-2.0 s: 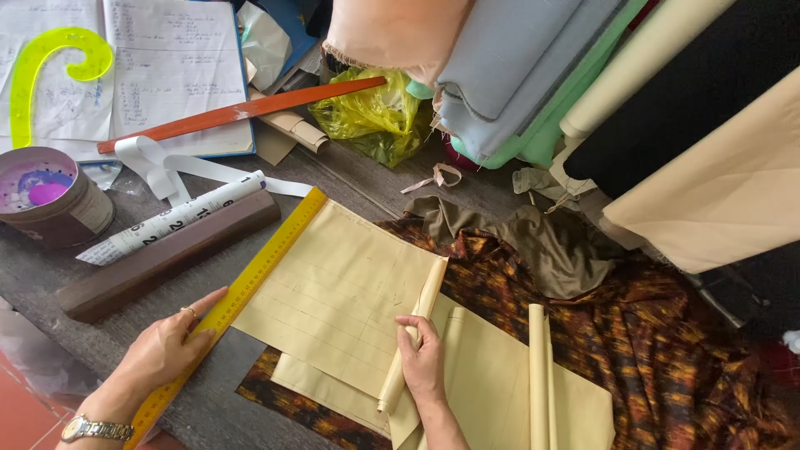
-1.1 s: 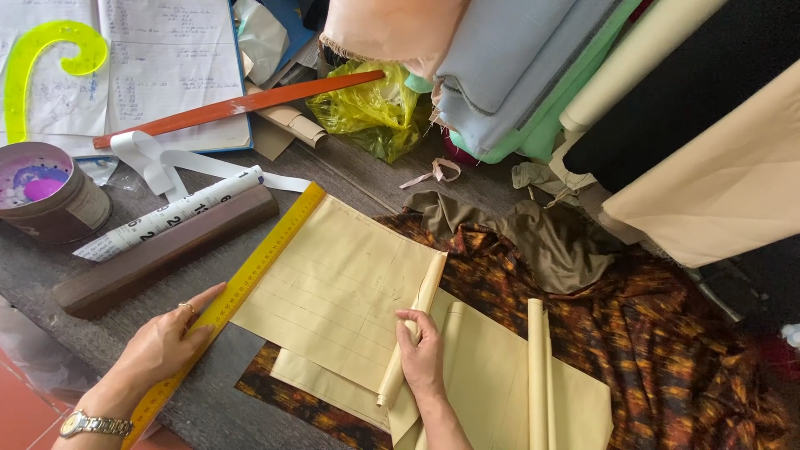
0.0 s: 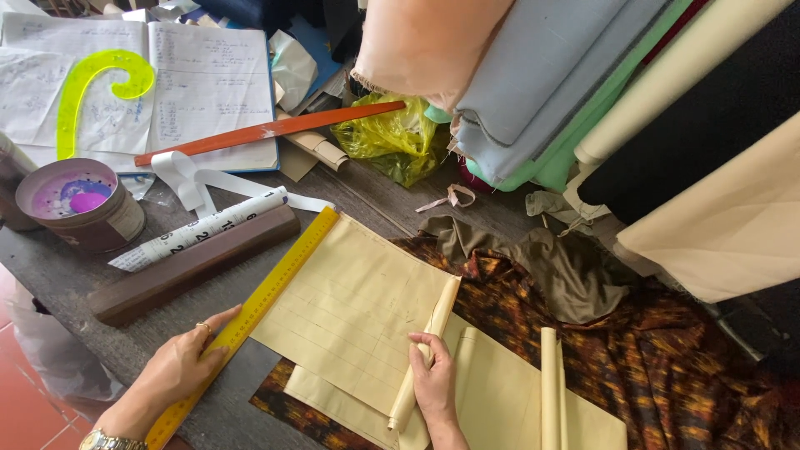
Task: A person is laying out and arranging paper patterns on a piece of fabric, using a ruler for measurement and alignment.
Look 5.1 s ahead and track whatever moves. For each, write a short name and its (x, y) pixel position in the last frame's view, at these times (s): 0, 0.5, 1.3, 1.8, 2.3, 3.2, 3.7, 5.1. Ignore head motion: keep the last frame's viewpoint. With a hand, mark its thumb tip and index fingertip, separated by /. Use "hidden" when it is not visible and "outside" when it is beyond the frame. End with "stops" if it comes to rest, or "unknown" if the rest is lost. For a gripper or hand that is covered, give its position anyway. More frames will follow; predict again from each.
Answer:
curled beige paper pattern with ruled lines: (359, 315) (357, 314) (351, 311) (335, 325) (342, 323) (369, 324) (370, 321) (364, 316)
right hand: (414, 347)/(409, 337) (414, 347)/(410, 338) (414, 346)/(413, 338) (412, 348)/(411, 336) (412, 349)/(415, 331) (417, 345)/(453, 316) (418, 345)/(457, 318) (417, 343)/(449, 317)

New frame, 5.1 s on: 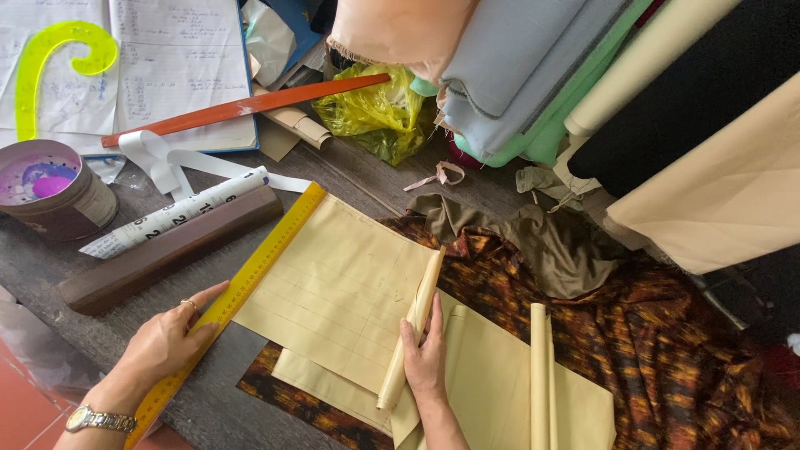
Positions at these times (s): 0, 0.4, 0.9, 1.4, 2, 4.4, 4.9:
yellow straight ruler: (225, 309) (226, 308) (225, 309) (224, 310) (217, 315) hidden (247, 358)
curled beige paper pattern with ruled lines: (341, 292) (342, 292) (341, 292) (282, 257) stops
beige paper pattern with handwritten notes: (438, 368) (438, 368) (438, 368) (422, 374) (420, 378) (410, 371) (413, 382)
right hand: (405, 321)/(438, 294) (406, 320)/(437, 294) (405, 320)/(436, 294) (410, 319)/(423, 293) (400, 323)/(402, 304) (385, 335)/(430, 290) (377, 336)/(418, 294)

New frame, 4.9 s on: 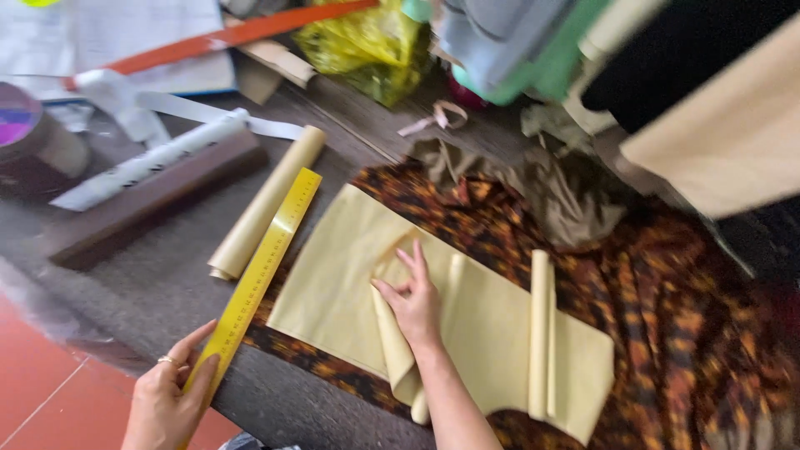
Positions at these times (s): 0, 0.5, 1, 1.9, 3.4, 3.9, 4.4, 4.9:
yellow straight ruler: (244, 306) (254, 294) (248, 293) (269, 299) (270, 294) (281, 278) (276, 287) (274, 290)
beige paper pattern with handwritten notes: (414, 328) (417, 310) stops
left hand: (213, 360)/(214, 324) (217, 356)/(217, 321) (217, 353)/(214, 317) (244, 336)/(248, 305) (242, 330)/(250, 300) stops

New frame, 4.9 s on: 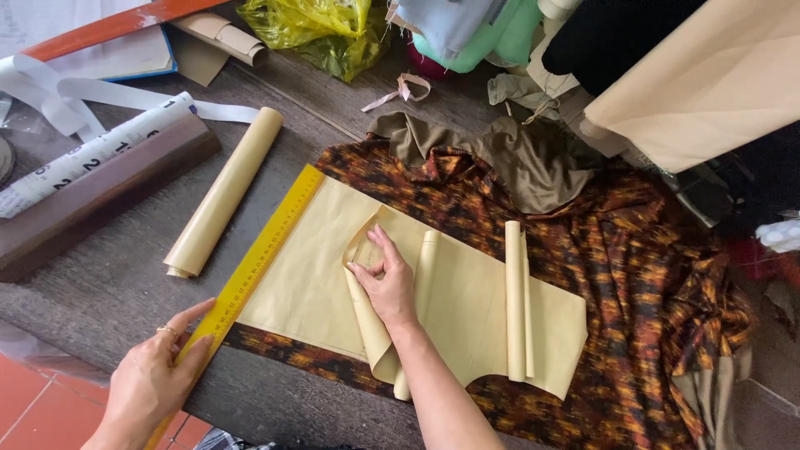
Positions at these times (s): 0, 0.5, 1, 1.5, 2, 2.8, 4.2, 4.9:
yellow straight ruler: (238, 294) (238, 292) (237, 293) (235, 295) (236, 295) (209, 273) (269, 266) (269, 266)
beige paper pattern with handwritten notes: (389, 304) (389, 304) (389, 305) (390, 305) (391, 305) (388, 306) (393, 299) (415, 310)
left hand: (204, 340)/(210, 303) (206, 340)/(211, 304) (206, 341)/(210, 306) (206, 340)/(211, 304) (206, 341)/(211, 305) (179, 331)/(172, 296) (364, 290)/(362, 286) (365, 296)/(364, 288)
right hand: (351, 266)/(378, 226) (352, 266)/(377, 225) (352, 265)/(376, 227) (353, 265)/(375, 228) (355, 264)/(377, 228) (353, 265)/(375, 229) (386, 259)/(385, 238) (463, 319)/(467, 303)

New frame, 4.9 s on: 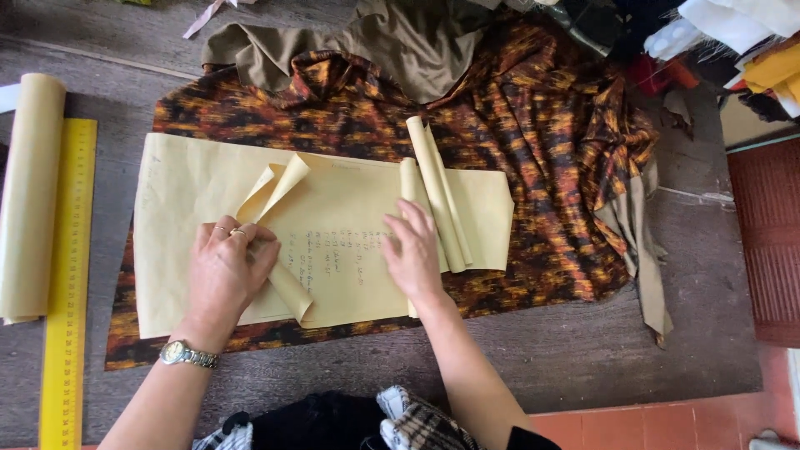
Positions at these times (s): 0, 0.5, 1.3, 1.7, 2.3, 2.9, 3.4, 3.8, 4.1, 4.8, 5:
narrow rolled beige paper pattern: (439, 194) (447, 191) (448, 191) (468, 185) (475, 173) (479, 168) stops
left hand: (273, 251)/(268, 243) (266, 260)/(251, 229) (248, 271)/(254, 255) (193, 261)/(205, 250) (195, 264)/(206, 251) (195, 264)/(205, 250) (195, 263)/(204, 250) (198, 264)/(201, 252) (200, 270)/(201, 216) (199, 231)/(197, 189) (185, 240)/(209, 218)
right hand: (383, 234)/(382, 216) (413, 240)/(407, 219) (413, 245)/(408, 216) (450, 236)/(447, 210) (473, 236)/(470, 215) (486, 240)/(483, 219) (494, 238)/(491, 217) (501, 249)/(497, 202) (499, 246)/(492, 212) (450, 210)/(454, 190) (448, 209)/(452, 188)

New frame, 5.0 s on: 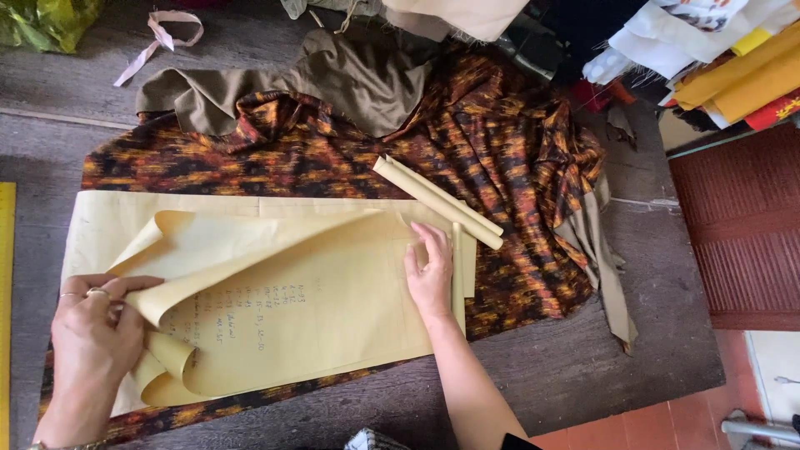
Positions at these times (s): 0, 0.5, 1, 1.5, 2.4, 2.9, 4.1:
beige paper pattern with handwritten notes: (294, 297) (288, 294) (297, 295) (284, 311) (281, 268) (280, 281) (285, 288)
left hand: (123, 308)/(152, 280) (126, 321)/(160, 300) (136, 301)/(115, 267) (104, 313)/(115, 296) (68, 348)/(95, 324) (80, 359)/(108, 336) (129, 353)/(125, 286)
right hand: (411, 245)/(412, 225) (416, 252)/(406, 241) (416, 246)/(421, 223) (441, 261)/(433, 240) (450, 266)/(449, 264) (445, 281)/(438, 276) (411, 284)/(427, 298)

